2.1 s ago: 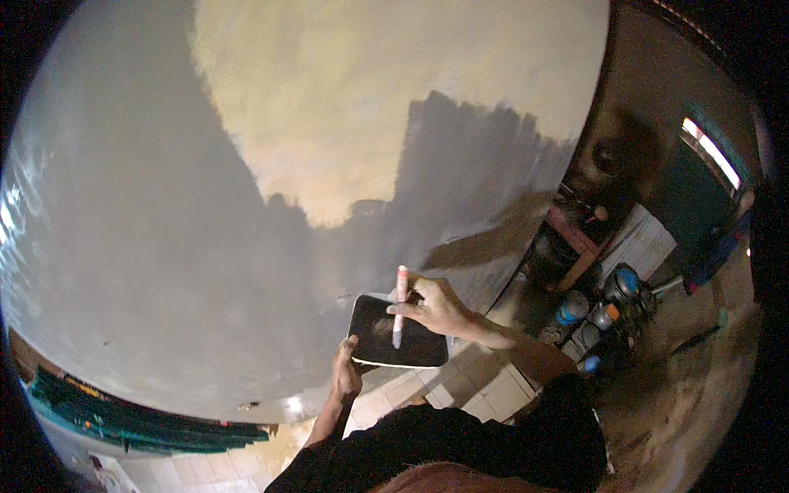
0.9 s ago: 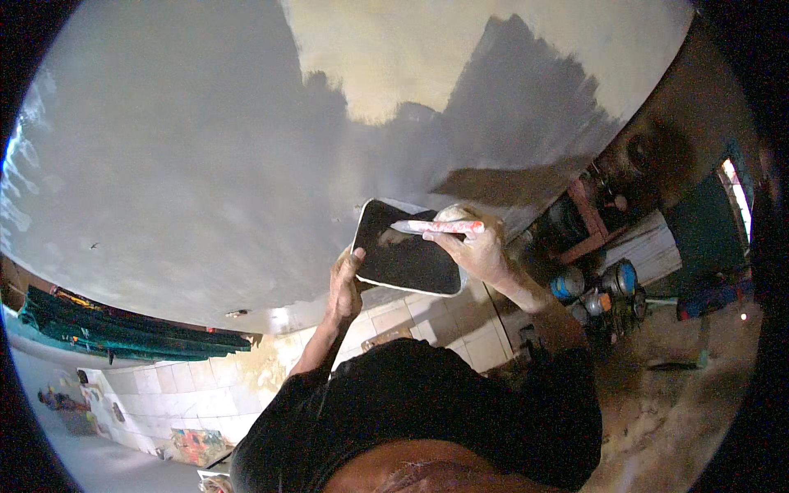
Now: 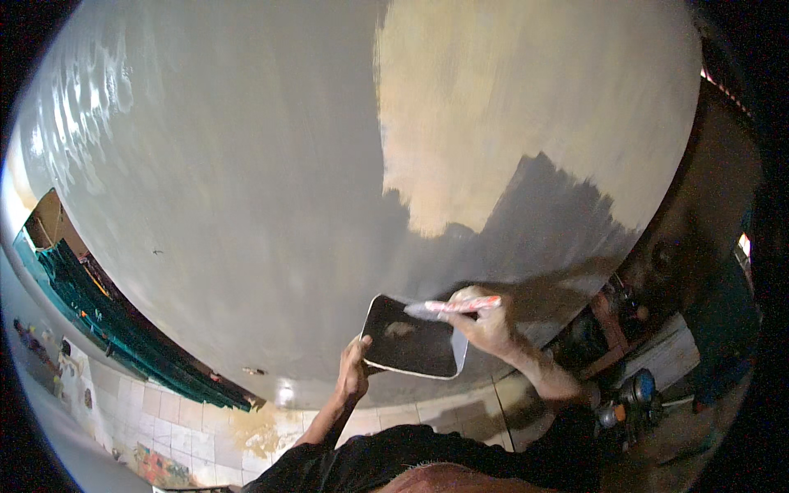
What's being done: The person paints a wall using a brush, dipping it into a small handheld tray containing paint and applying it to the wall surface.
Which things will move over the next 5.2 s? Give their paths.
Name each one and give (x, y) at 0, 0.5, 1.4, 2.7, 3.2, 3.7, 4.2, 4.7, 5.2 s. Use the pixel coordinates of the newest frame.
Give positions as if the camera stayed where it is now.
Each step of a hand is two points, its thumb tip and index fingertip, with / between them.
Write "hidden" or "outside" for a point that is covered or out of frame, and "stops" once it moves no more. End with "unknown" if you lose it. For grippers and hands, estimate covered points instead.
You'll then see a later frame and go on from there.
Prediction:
paintbrush with red and white handle: (451, 307) (441, 221) (397, 253) hidden (414, 90) (418, 175) (419, 243) (423, 334) (417, 342)
small rectangular paint tray: (413, 338) (390, 345) (323, 364) (300, 361) (298, 359) (300, 359) (324, 355) (387, 356) (400, 351)
left hand: (364, 336)/(381, 330) (339, 351)/(359, 343) (278, 387)/(293, 371) (266, 391)/(276, 377) (262, 385)/(272, 371) (266, 383)/(277, 369) (278, 385)/(289, 364) (338, 359)/(354, 354) (358, 353)/(370, 346)
right hand: (443, 316)/(451, 312) (436, 234)/(442, 223) (403, 262)/(395, 246) unknown

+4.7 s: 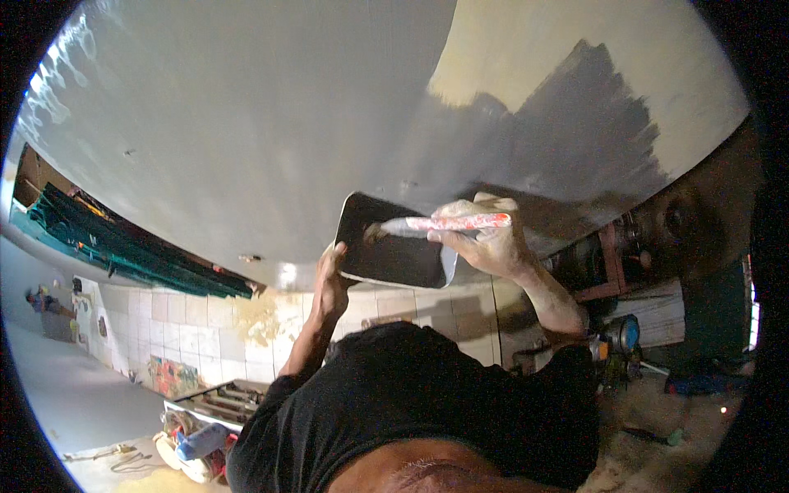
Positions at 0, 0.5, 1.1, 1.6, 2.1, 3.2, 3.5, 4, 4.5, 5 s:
paintbrush with red and white handle: (441, 224) (431, 231) (445, 222) (455, 222) (460, 246) (464, 224) (477, 226) (481, 212) (502, 54) (468, 76)
small rectangular paint tray: (394, 243) (410, 238) (414, 246) (421, 253) (431, 246) (431, 250) (417, 257) (412, 257) (374, 248) (341, 247)
left hand: (337, 243)/(357, 237) (360, 238)/(376, 230) (363, 242)/(378, 237) (366, 243)/(383, 238) (381, 234)/(395, 229) (379, 241)/(395, 235) (362, 243)/(380, 235) (352, 245)/(366, 237) (320, 252)/(339, 245) (285, 268)/(304, 253)
right hand: (436, 238)/(442, 222) (430, 242)/(435, 231) (446, 226)/(450, 224) (448, 229)/(455, 221) (451, 258)/(453, 250) (455, 232)/(460, 225) (468, 231)/(475, 221) (471, 219)/(476, 212) (489, 68)/(492, 48) (472, 101)/(470, 68)

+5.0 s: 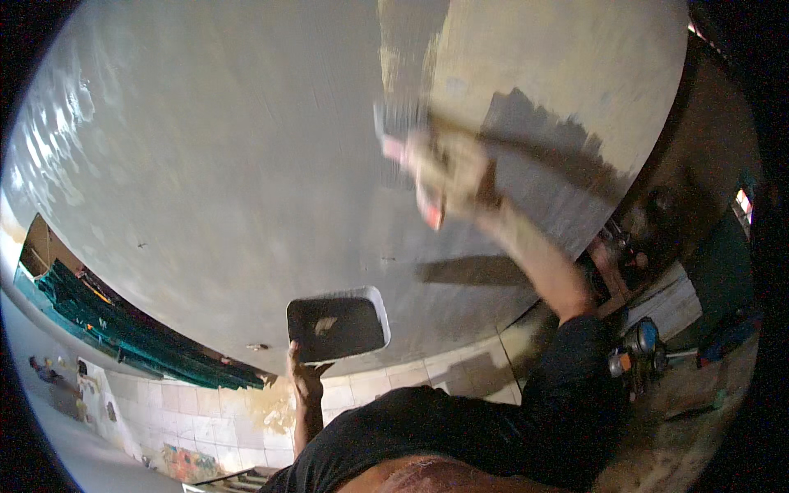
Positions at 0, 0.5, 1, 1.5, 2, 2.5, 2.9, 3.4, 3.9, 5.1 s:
paintbrush with red and white handle: (404, 160) outside (397, 171) (404, 108) (412, 37) (401, 190) (395, 265) (405, 233) (383, 204) (448, 232)
small rectangular paint tray: (338, 325) (327, 329) (323, 330) (316, 327) (312, 331) (317, 332) (311, 337) (315, 342) (314, 337) (372, 316)
left hand: (290, 349)/(306, 334) (283, 354)/(299, 338) (280, 357)/(295, 339) (276, 357)/(289, 341) (270, 359)/(284, 340) (272, 365)/(281, 346) (264, 363)/(272, 343) (268, 367)/(273, 348) (267, 361)/(275, 341) (325, 330)/(337, 321)
right hand: (413, 180)/(404, 154) outside (400, 177)/(394, 160) unknown

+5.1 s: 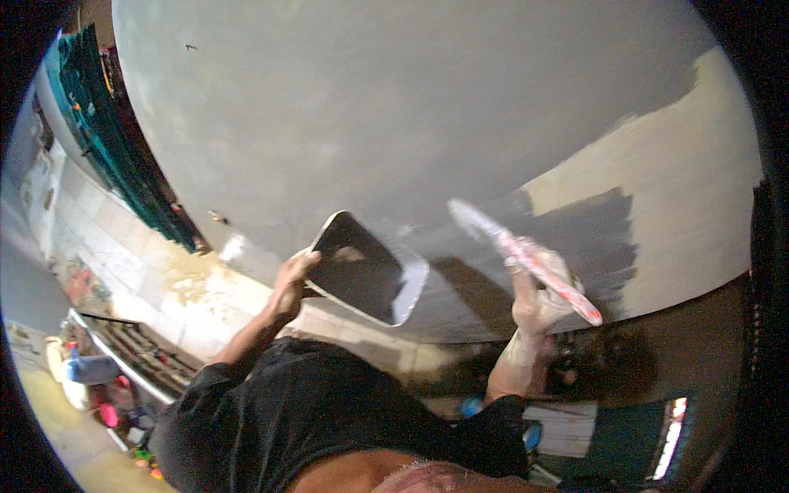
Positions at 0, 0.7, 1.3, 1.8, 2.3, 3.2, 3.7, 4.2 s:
paintbrush with red and white handle: (520, 255) (422, 286) (463, 305) (443, 291) (467, 305) (516, 269) (501, 254) (487, 240)
small rectangular paint tray: (366, 269) (395, 285) (399, 289) (407, 292) (409, 291) (408, 294) (353, 269) (315, 255)
left hand: (315, 252)/(326, 249) (352, 262)/(364, 264) (360, 261)/(369, 266) (368, 260)/(378, 266) (375, 261)/(384, 265) (371, 262)/(381, 266) (301, 249)/(323, 248) (253, 246)/(277, 238)
right hand: (513, 254)/(525, 246) (410, 286)/(415, 281) (447, 301)/(455, 293) (433, 294)/(439, 290) (456, 308)/(463, 300) (506, 267)/(511, 257) (694, 135)/(694, 138) (478, 254)/(489, 242)

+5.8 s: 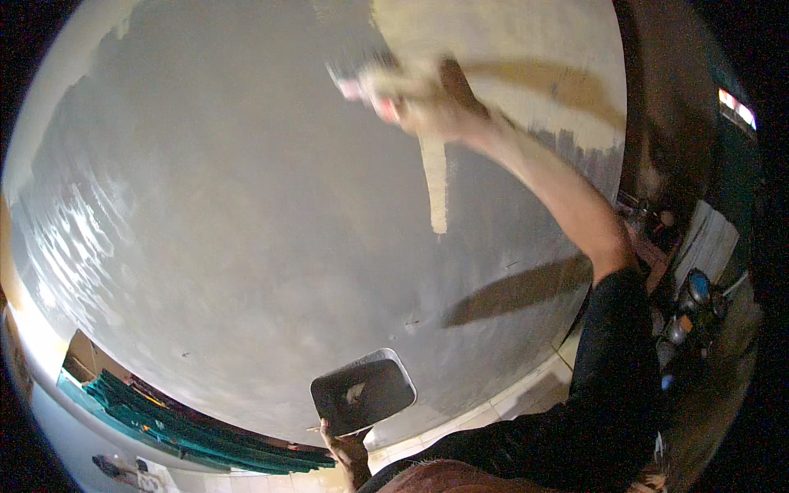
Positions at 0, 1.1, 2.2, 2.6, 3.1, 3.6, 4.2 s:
paintbrush with red and white handle: (365, 89) (456, 254) (440, 354) (431, 370) (440, 347) (437, 371) (453, 324)
small rectangular paint tray: (362, 392) (384, 383) (426, 375) (415, 372) (427, 379) (428, 374) (439, 357)
left hand: (321, 422)/(334, 402) (343, 413)/(354, 397) (383, 395)/(395, 384) (373, 392)/(388, 381) (384, 391)/(397, 379) (382, 394)/(396, 385) (400, 367)/(412, 361)
right hand: (369, 86)/(369, 85) (450, 262)/(448, 246) (442, 363)/(435, 352) (426, 379)/(428, 368) (437, 346)/(451, 350) (432, 381)/(438, 375) (445, 326)/(450, 323)

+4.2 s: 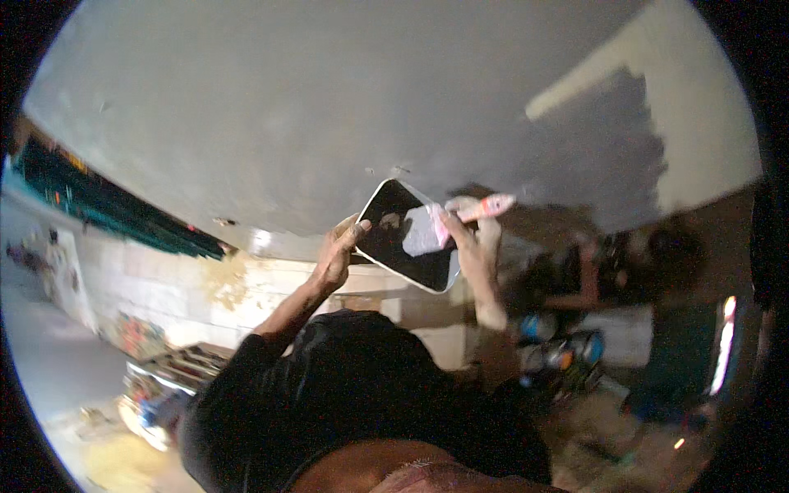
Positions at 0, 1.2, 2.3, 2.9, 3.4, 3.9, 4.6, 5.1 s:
paintbrush with red and white handle: (454, 218) (417, 218) (445, 223) (462, 258) (487, 229) (615, 106) (510, 179) hidden
small rectangular paint tray: (408, 235) (400, 239) (425, 234) (424, 226) (427, 232) (395, 225) (347, 226) (338, 217)
left hand: (362, 222)/(374, 218) (348, 218)/(366, 215) (368, 214)/(386, 213) (369, 209)/(390, 205) (370, 210)/(393, 207) (335, 214)/(359, 209) (285, 231)/(308, 217) (273, 232)/(297, 212)
right hand: (445, 214)/(450, 214) (407, 236)/(424, 224) (447, 229)/(456, 234) (451, 270)/(456, 259) (481, 237)/(487, 227) (602, 108)/(605, 100) (512, 195)/(511, 181) unknown

